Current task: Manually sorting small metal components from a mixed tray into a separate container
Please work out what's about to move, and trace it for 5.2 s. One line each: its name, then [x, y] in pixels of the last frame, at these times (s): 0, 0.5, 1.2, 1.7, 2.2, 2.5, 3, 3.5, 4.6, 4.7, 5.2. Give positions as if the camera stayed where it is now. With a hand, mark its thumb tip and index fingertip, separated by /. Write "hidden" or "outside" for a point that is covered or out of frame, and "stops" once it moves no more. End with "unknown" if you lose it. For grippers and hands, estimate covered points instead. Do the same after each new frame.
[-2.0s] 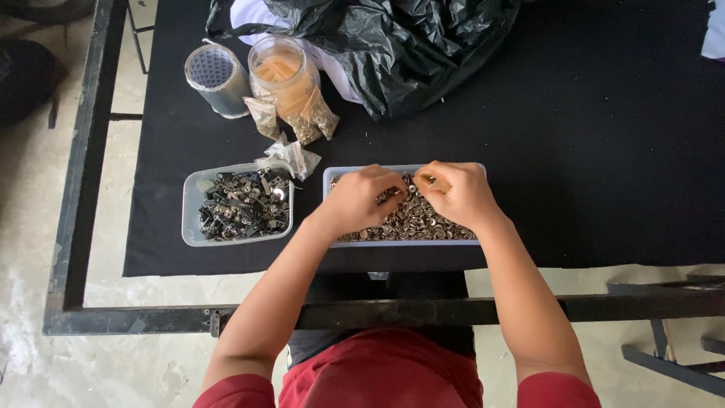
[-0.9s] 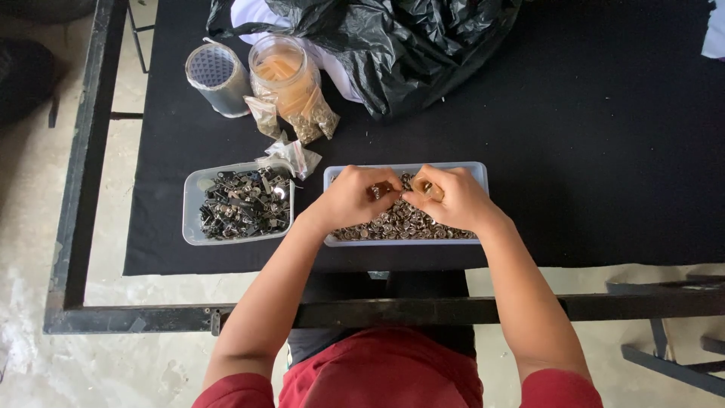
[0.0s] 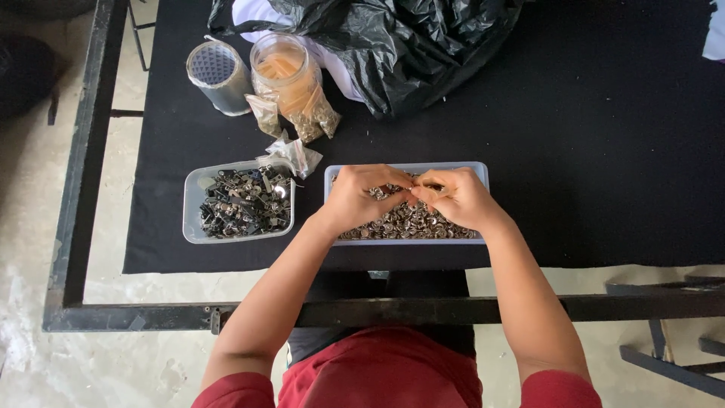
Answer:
left hand: [413, 194]/[417, 186] [402, 189]/[406, 184] [404, 186]/[410, 181] [410, 191]/[412, 191] [364, 214]/[350, 196] [364, 239]/[357, 208] [373, 206]/[385, 192] [400, 207]/[408, 192] [403, 199]/[406, 192] [404, 201]/[407, 192] [402, 195]/[407, 187]
right hand: [410, 192]/[412, 202] [416, 182]/[417, 192] [405, 200]/[418, 198] [403, 202]/[415, 198] [406, 203]/[425, 195] [403, 202]/[422, 195] [405, 193]/[424, 190] [406, 192]/[412, 188] [409, 194]/[416, 194] [408, 194]/[414, 195] [415, 187]/[415, 184]

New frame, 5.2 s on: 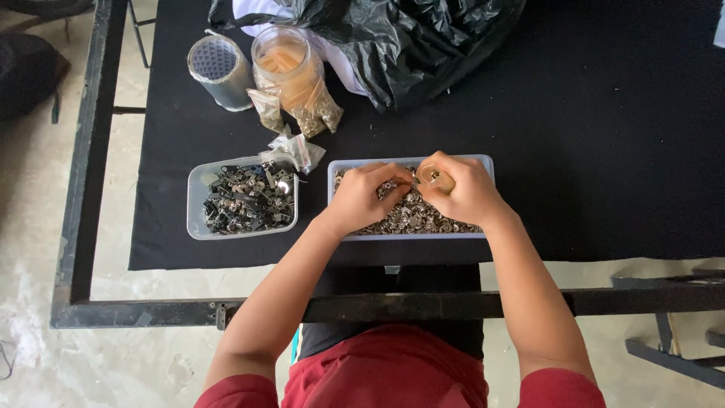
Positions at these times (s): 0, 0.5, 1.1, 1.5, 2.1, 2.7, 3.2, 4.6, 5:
small clear plastic zip bag: [436, 178] [424, 183] [427, 186] [428, 166] [375, 149] [366, 155] [337, 148] [355, 155] [357, 157]
left hand: [405, 189]/[410, 181] [402, 174]/[405, 164] [407, 185]/[410, 182] [409, 182]/[403, 154] [376, 157]/[385, 148] [381, 152]/[389, 158] [350, 137]/[361, 152] [372, 147]/[372, 178] [373, 149]/[372, 178]
right hand: [418, 181]/[419, 178] [411, 190]/[417, 183] [406, 199]/[414, 184] [416, 190]/[438, 163] [415, 171]/[420, 165] [404, 203]/[400, 198] [416, 188]/[405, 189] [405, 188]/[395, 179] [408, 187]/[402, 176]

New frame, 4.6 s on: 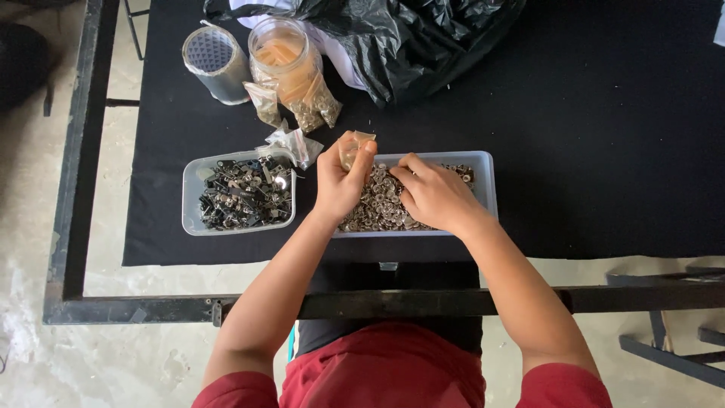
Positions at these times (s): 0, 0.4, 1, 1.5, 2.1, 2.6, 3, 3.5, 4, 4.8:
small clear plastic zip bag: [355, 151] [356, 152] [357, 153] [358, 153] [383, 165] [395, 181] [397, 182] [358, 144] [368, 147] [381, 154]
left hand: [372, 143]/[371, 174] [373, 144]/[371, 174] [374, 144]/[374, 167] [374, 147]/[376, 166] [400, 167]/[391, 174] [412, 192]/[402, 183] [408, 202]/[405, 180] [370, 148]/[375, 142] [378, 151]/[382, 143] [390, 158]/[392, 150]
right hand: [405, 185]/[395, 176] [408, 184]/[401, 173] [403, 191]/[404, 188] [408, 188]/[409, 178] [412, 182]/[414, 175] [413, 173]/[412, 168] [412, 175]/[414, 172] [383, 217]/[392, 180] [399, 191]/[397, 185] [402, 198]/[405, 183]

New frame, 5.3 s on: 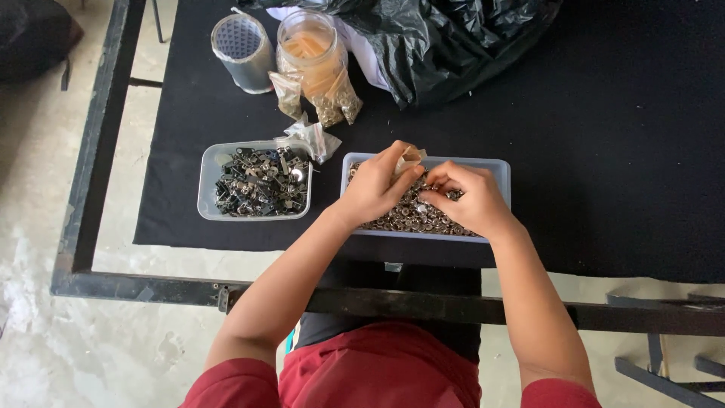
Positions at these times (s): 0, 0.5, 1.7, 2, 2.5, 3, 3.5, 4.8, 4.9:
small clear plastic zip bag: [409, 160] [409, 164] [417, 174] [416, 173] [382, 141] [416, 161] [400, 160] stops
left hand: [418, 170]/[416, 159] [420, 175]/[414, 162] [426, 189]/[419, 170] [424, 187]/[418, 171] [388, 148]/[390, 137] [423, 177]/[416, 162] [408, 169]/[394, 170] stops
right hand: [424, 195]/[426, 180] [423, 193]/[417, 193] [446, 167]/[449, 163] [439, 171]/[433, 163] [437, 171]/[435, 170] [422, 192]/[418, 188] [423, 189]/[420, 185] [429, 183]/[426, 180] [425, 183]/[421, 180]

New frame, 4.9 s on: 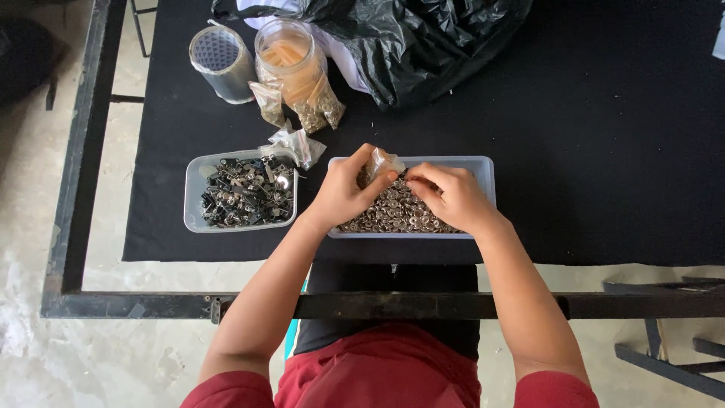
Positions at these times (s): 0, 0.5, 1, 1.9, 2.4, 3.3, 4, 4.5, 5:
small clear plastic zip bag: [383, 165] [384, 168] [392, 182] [377, 159] [382, 163] [382, 163] [391, 197] stops
left hand: [393, 174]/[379, 172] [395, 178]/[380, 172] [401, 197]/[391, 179] [387, 170]/[373, 173] [392, 172]/[371, 178] [392, 171]/[372, 176] [401, 196]/[396, 191] [401, 199]/[393, 196] [401, 200]/[399, 193]
right hand: [410, 184]/[406, 181] [410, 186]/[408, 182] [419, 172]/[417, 169] [431, 179]/[418, 179] [424, 180]/[415, 173] [415, 182]/[407, 178] [413, 192]/[411, 181] [406, 196]/[401, 183] [405, 194]/[403, 187]

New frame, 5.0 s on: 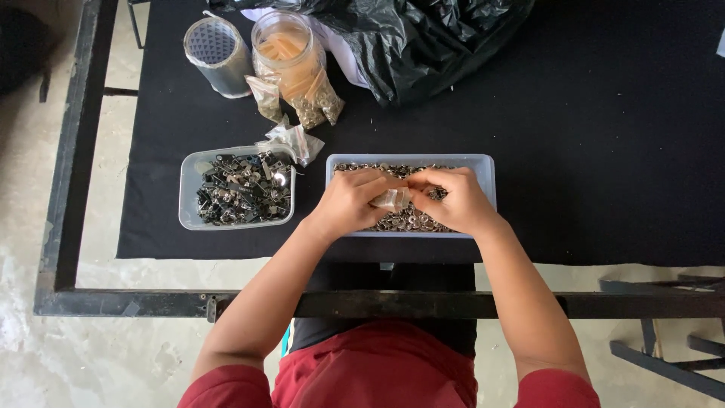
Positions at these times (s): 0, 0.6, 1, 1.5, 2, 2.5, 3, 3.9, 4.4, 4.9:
small clear plastic zip bag: [392, 199] [389, 187] [389, 190] [391, 187] [394, 205] [438, 206] [482, 206] [490, 185] [477, 195] [471, 186]
left hand: [400, 198]/[398, 191] [405, 195]/[392, 188] [408, 202]/[395, 184] [406, 200]/[396, 181] [412, 217]/[405, 200] [457, 285]/[476, 262] [424, 201]/[427, 190] [462, 220]/[451, 202] [460, 201]/[433, 199] [415, 203]/[418, 185]
right hand: [404, 193]/[402, 186] [411, 178]/[408, 177] [401, 188]/[400, 188] [407, 190]/[407, 177] [437, 319]/[435, 308] [408, 273]/[410, 262] [461, 218]/[471, 200] [468, 178]/[471, 176] [455, 185]/[463, 183] [448, 181]/[458, 175]

